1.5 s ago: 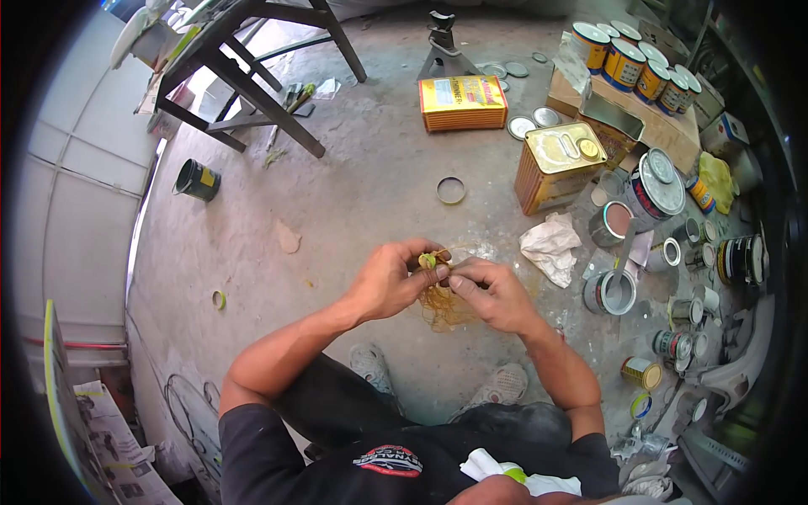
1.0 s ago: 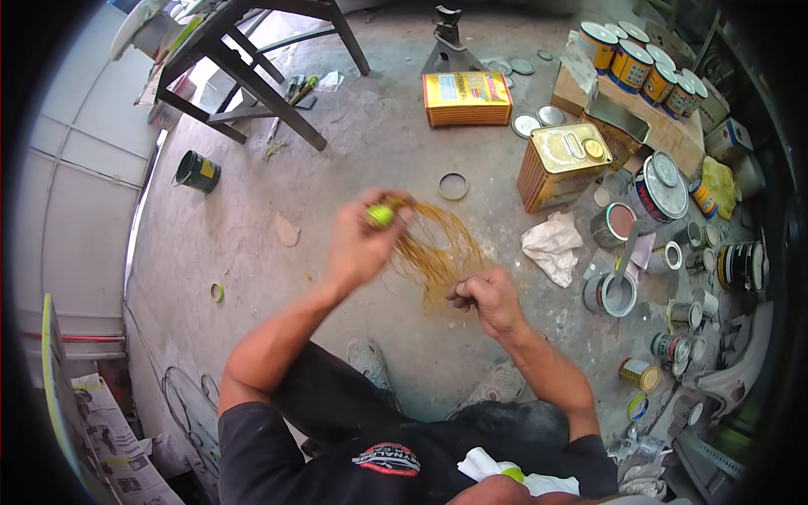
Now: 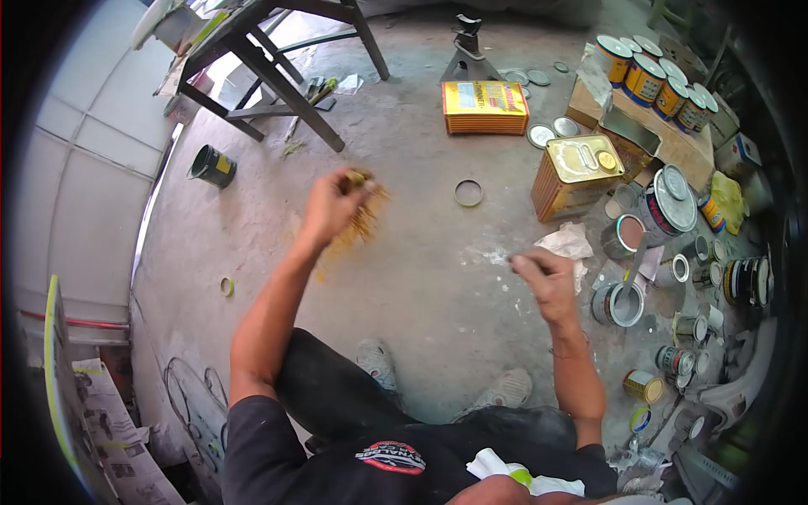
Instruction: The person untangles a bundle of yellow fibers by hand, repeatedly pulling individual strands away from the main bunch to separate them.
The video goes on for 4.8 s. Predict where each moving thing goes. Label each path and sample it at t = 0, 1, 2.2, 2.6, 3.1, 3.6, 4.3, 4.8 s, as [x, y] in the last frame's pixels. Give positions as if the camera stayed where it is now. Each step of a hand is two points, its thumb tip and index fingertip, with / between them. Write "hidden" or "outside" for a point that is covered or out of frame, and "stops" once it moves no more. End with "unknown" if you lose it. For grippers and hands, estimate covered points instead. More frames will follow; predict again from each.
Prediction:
yellow fiber bundle with green taped end: [356, 218] [398, 214] [451, 271] [458, 280] [458, 276] [451, 285] [454, 289] [442, 288]
left hand: [372, 187]/[369, 180] [364, 163]/[362, 157] [466, 255]/[460, 244] [467, 269]/[470, 247] [465, 267]/[471, 252] [461, 273]/[462, 263] [463, 269]/[468, 251] [450, 253]/[453, 253]
right hand: [515, 263]/[512, 260] [476, 285]/[474, 284] [467, 273]/[461, 266] [470, 280]/[468, 276] [482, 269]/[483, 258] [471, 283]/[474, 275] [470, 276]/[464, 275] [478, 281]/[466, 284]

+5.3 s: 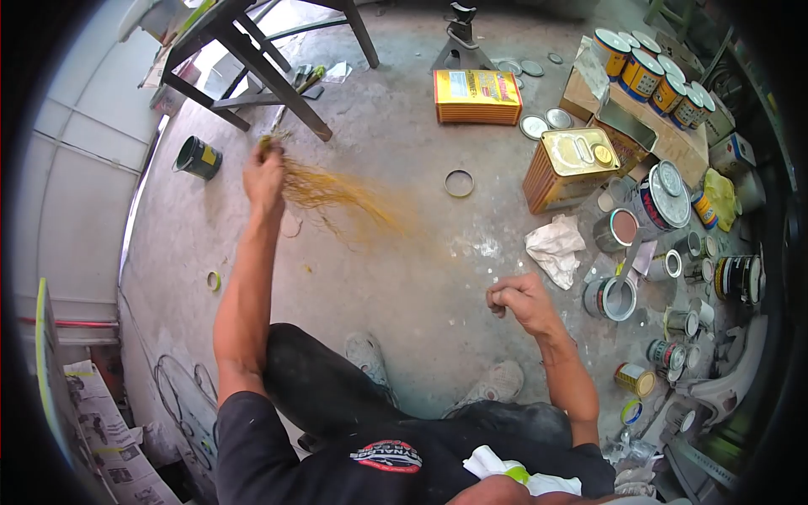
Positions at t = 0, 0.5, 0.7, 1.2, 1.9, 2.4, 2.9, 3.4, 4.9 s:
yellow fiber bundle with green taped end: [322, 189] [299, 217] [407, 261] [446, 291] [284, 191] [315, 213] [446, 288] [439, 292] [446, 289]
left hand: [280, 136]/[285, 140] [304, 167]/[305, 176] [430, 233]/[428, 239] [448, 264]/[458, 265] [232, 145]/[242, 152] [310, 155]/[311, 172] [461, 262]/[449, 272] [457, 274]/[457, 269] [457, 271]/[457, 266]
right hand: [497, 295]/[486, 302] [537, 282]/[536, 277] [497, 267]/[493, 256] [469, 281]/[458, 282] [498, 288]/[488, 288] [517, 267]/[511, 270] [469, 283]/[458, 287] [468, 286]/[461, 285] [470, 268]/[464, 284]

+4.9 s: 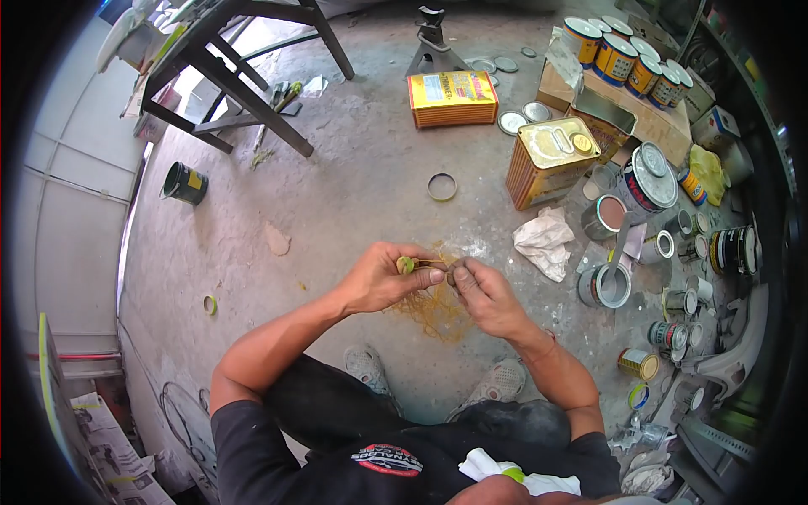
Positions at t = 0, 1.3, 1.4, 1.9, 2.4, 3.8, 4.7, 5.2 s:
yellow fiber bundle with green taped end: [432, 294] [429, 298] [429, 299] [374, 261] [411, 266] [356, 254] [391, 253] [386, 270]
left hand: [441, 275]/[441, 270] [442, 276]/[439, 278] [438, 281]/[435, 282] [375, 204]/[373, 209] [409, 211]/[417, 228] [347, 178]/[379, 220] [376, 211]/[406, 197] [389, 204]/[399, 224]
right hand: [454, 271]/[450, 287] [456, 274]/[447, 276] [458, 270]/[450, 273] [464, 294]/[449, 291] [448, 302]/[445, 302] [460, 297]/[457, 291] [440, 311]/[433, 301] [458, 308]/[453, 283]

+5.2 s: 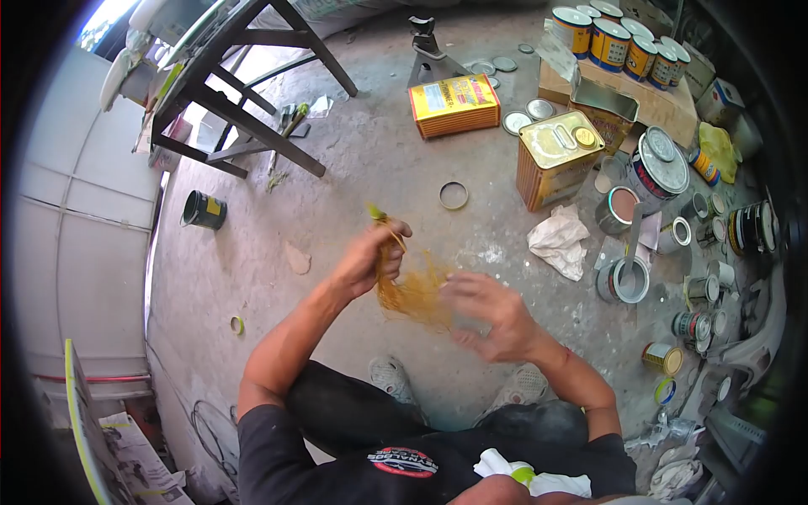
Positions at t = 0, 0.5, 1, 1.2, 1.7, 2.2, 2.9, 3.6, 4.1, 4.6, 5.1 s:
yellow fiber bundle with green taped end: [395, 285] [384, 288] [366, 276] [341, 252] [316, 252] [356, 294] [437, 294] [341, 235] [348, 256] [436, 291] [334, 239]
left hand: [392, 221]/[404, 240] [383, 238]/[399, 245] [343, 209]/[355, 199] [284, 188]/[302, 188] [275, 198]/[281, 191] [344, 240]/[358, 243] [435, 267]/[432, 266] [273, 182]/[275, 181] [358, 234]/[358, 231] [428, 263]/[430, 258] [261, 188]/[263, 187]
right hand: [463, 319]/[456, 295] [446, 304]/[433, 295] [453, 301]/[442, 309] [468, 295]/[460, 300] [489, 308]/[490, 305] [515, 263]/[521, 251] [459, 282]/[457, 276] [476, 294]/[473, 301] [477, 272]/[476, 270] [456, 272]/[450, 266] [474, 310]/[474, 310]

